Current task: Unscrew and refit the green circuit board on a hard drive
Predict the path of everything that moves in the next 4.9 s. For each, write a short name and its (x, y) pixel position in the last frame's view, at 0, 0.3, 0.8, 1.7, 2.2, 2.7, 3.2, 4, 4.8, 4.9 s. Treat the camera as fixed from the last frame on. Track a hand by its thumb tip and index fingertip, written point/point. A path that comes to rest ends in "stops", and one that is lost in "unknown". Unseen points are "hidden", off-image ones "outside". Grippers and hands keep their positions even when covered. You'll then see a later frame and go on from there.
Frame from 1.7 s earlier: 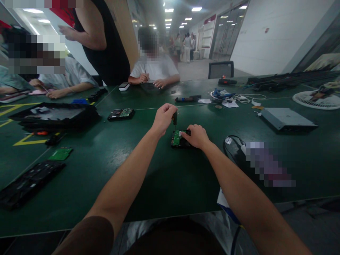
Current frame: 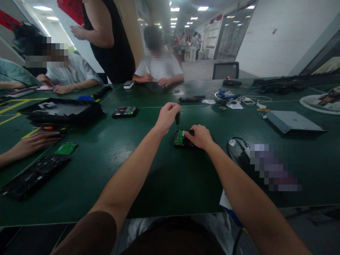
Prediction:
left hand: (179, 106)/(180, 107) (182, 108)/(183, 108) (181, 107)/(182, 107) (179, 107)/(182, 110) (179, 107)/(184, 110) (177, 108)/(183, 109) (178, 108)/(183, 109) (177, 107)/(180, 107) (188, 115)/(187, 114) (188, 114)/(187, 114)

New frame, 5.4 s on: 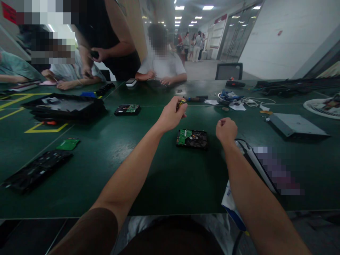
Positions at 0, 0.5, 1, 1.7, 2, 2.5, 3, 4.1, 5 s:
hard drive with green circuit board: (192, 139) (192, 139) (192, 139) (193, 139) (192, 139) (192, 139) (186, 131) (183, 129) (185, 125)
black and yellow screwdriver: (180, 103) (181, 115) (181, 120) (182, 129) (182, 130) (181, 130) hidden (152, 139) (154, 135)
left hand: (187, 105)/(187, 103) (185, 118)/(186, 116) (187, 124)/(186, 122) (189, 133)/(185, 127) (190, 134)/(185, 130) (189, 134)/(183, 130) (181, 128)/(172, 128) (167, 129)/(167, 127) (169, 128)/(168, 127)
right hand: (220, 121)/(219, 121) (205, 129)/(203, 129) (206, 128)/(205, 129) (209, 126)/(209, 125) (210, 124)/(208, 123) (215, 119)/(214, 119) (221, 103)/(221, 100) (181, 136)/(180, 137) (182, 136)/(180, 136)

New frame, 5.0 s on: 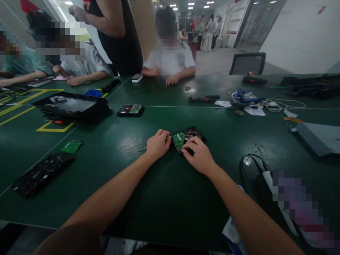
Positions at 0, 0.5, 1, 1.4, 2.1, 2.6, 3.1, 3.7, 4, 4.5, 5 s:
hard drive with green circuit board: (189, 139) (188, 137) (187, 136) (186, 136) (186, 133) (185, 130) (189, 136) (188, 133) (188, 125) stops
black and yellow screwdriver: (154, 145) (154, 144) (154, 143) (155, 143) (167, 139) (197, 131) (217, 129) (209, 106) (208, 103) (208, 105) (203, 111)
left hand: (171, 137)/(170, 135) (170, 137)/(170, 135) (171, 136)/(170, 135) (170, 136)/(170, 135) (173, 141)/(177, 133) (179, 143)/(174, 123) (184, 156)/(181, 129) (186, 146)/(180, 126) (192, 136)/(181, 121) (191, 139)/(182, 125) (193, 137)/(187, 127)
right hand: (184, 150)/(182, 149) (185, 147)/(183, 148) (184, 148)/(181, 147) (183, 146)/(181, 148) (183, 146)/(183, 136) (207, 134)/(206, 129) (224, 126)/(224, 129) (215, 99)/(215, 103) (204, 103)/(204, 101) (205, 106)/(206, 103) (200, 111)/(200, 110)

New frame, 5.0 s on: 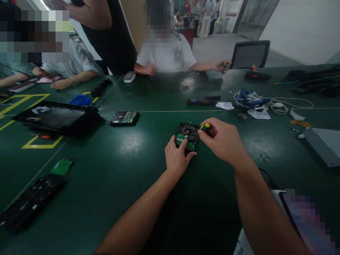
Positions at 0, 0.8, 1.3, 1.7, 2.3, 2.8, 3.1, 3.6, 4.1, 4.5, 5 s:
right hand: (201, 131)/(201, 128) (203, 132)/(202, 130) (202, 133)/(200, 129) (201, 132)/(199, 124) (200, 131)/(204, 128) (199, 133)/(196, 127) (199, 133)/(195, 124) (199, 132)/(195, 124) (199, 127)/(193, 125) (201, 125)/(200, 124) (204, 121)/(200, 122)

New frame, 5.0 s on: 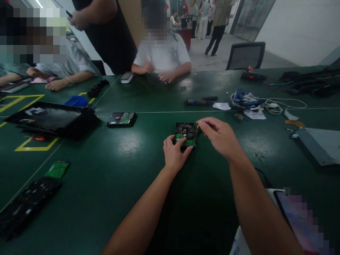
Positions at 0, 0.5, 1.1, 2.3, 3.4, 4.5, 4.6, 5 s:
left hand: (190, 147)/(186, 139) (188, 147)/(180, 133) (183, 146)/(180, 137) stops
right hand: (200, 123)/(197, 124) (201, 122)/(193, 122) (201, 121)/(195, 124) (203, 121)/(198, 123) (199, 125)/(203, 128) (201, 120)/(195, 122) (200, 122)/(194, 122) (199, 123)/(197, 124)

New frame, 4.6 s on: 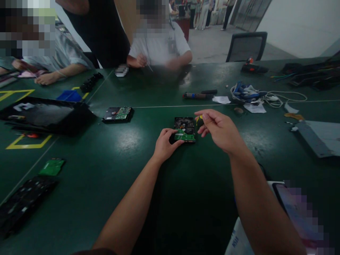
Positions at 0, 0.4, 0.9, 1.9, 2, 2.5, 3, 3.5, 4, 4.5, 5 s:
black and yellow screwdriver: (199, 123) (199, 127) (198, 127) (198, 126) (197, 125) (199, 128) (199, 128) (197, 125) (200, 127) (204, 119) (202, 116)
right hand: (201, 114)/(194, 115) (199, 115)/(197, 116) (197, 119)/(198, 121) (198, 116)/(193, 118) (198, 115)/(192, 118) (199, 117)/(197, 121) (198, 118)/(197, 118) (199, 114)/(193, 116) (198, 116)/(196, 121) (198, 119)/(200, 111) (200, 119)/(199, 110)

